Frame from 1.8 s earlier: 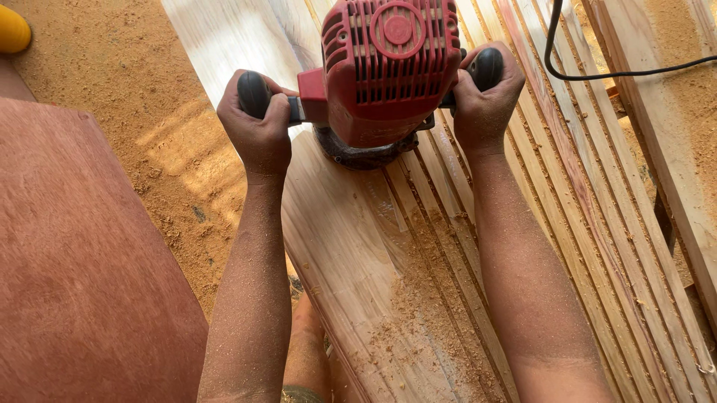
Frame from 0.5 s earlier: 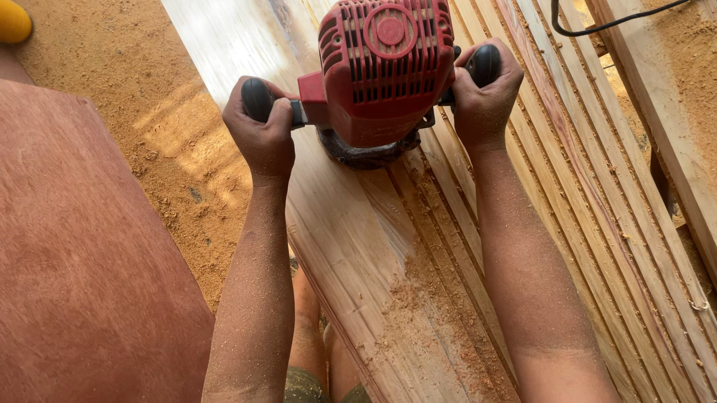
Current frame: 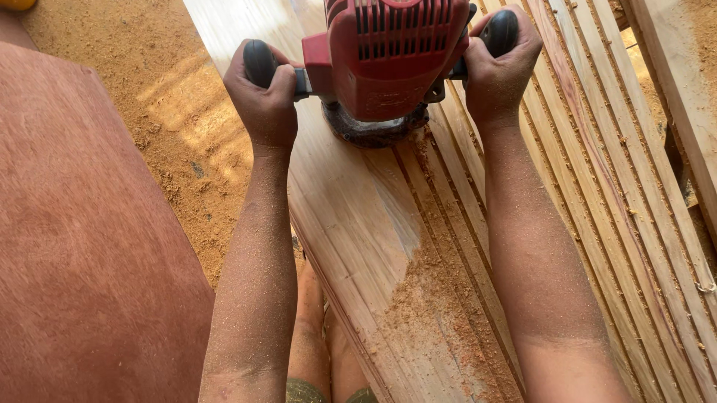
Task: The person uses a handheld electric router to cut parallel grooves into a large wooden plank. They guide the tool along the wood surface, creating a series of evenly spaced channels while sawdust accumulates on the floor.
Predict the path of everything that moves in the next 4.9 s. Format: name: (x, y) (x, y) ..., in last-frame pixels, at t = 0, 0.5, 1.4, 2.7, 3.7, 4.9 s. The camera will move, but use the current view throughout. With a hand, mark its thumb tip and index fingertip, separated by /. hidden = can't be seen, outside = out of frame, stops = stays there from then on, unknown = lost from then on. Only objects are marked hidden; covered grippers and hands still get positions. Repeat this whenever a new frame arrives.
red electric router: (383, 58) (392, 81) (430, 129) (472, 248) (515, 327) (536, 391)
left hand: (284, 67)/(283, 71) (292, 91)/(292, 93) (320, 146)/(320, 147) (374, 256)/(370, 261) (413, 335)/(411, 343) (444, 401)/outside
right hand: (473, 38)/(477, 43) (480, 59)/(486, 63) (507, 102)/(513, 121) (553, 217)/(561, 237) (585, 304)/(591, 317) (609, 368)/(619, 377)

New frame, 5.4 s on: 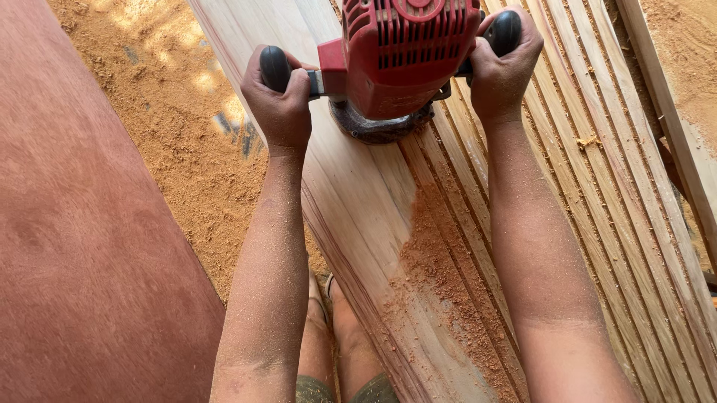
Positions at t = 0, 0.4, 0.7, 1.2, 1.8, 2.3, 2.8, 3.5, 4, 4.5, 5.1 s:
red electric router: (397, 58) (408, 81) (417, 103) (437, 146) (460, 186) (481, 223) (489, 251) (512, 300) (527, 331) (545, 367) outside
left hand: (297, 72)/(295, 74) (310, 95)/(308, 97) (321, 117)/(319, 119) (341, 156)/(340, 162) (364, 198)/(362, 203) (381, 235)/(380, 241) (396, 262)/(394, 268) (420, 312)/(418, 317) (435, 343)/(435, 349) (452, 377)/(453, 384) outside
right hand: (474, 38)/(479, 40) (484, 63)/(489, 67) (493, 84)/(499, 87) (513, 119)/(521, 124) (529, 158)/(540, 171) (550, 190)/(554, 209) (557, 220)/(568, 233) (574, 271)/(583, 283) (588, 307)/(599, 318) (603, 343)/(614, 357) (626, 381)/(632, 393)

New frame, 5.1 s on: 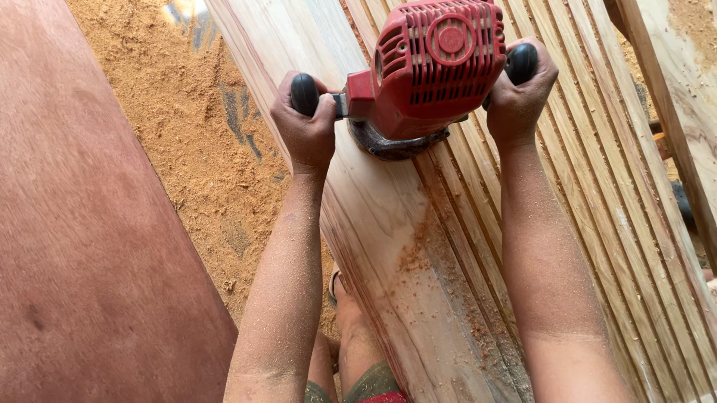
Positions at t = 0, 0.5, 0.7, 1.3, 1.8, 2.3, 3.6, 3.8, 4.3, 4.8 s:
red electric router: (426, 78) (453, 133) (462, 154) (486, 217) (504, 255) (527, 312) (567, 393) outside outside outside
left hand: (325, 95)/(322, 97) (351, 148)/(350, 150) (360, 168)/(359, 172) (389, 230)/(388, 233) (407, 266)/(406, 270) (436, 324)/(436, 328) outside outside outside outside
right hand: (495, 55)/(503, 71) (520, 111)/(528, 129) (527, 133)/(536, 151) (554, 193)/(560, 211) (568, 230)/(572, 245) (586, 289)/(596, 300) (626, 372)/(629, 379) (633, 383)/(636, 392) (630, 393)/(639, 402) outside

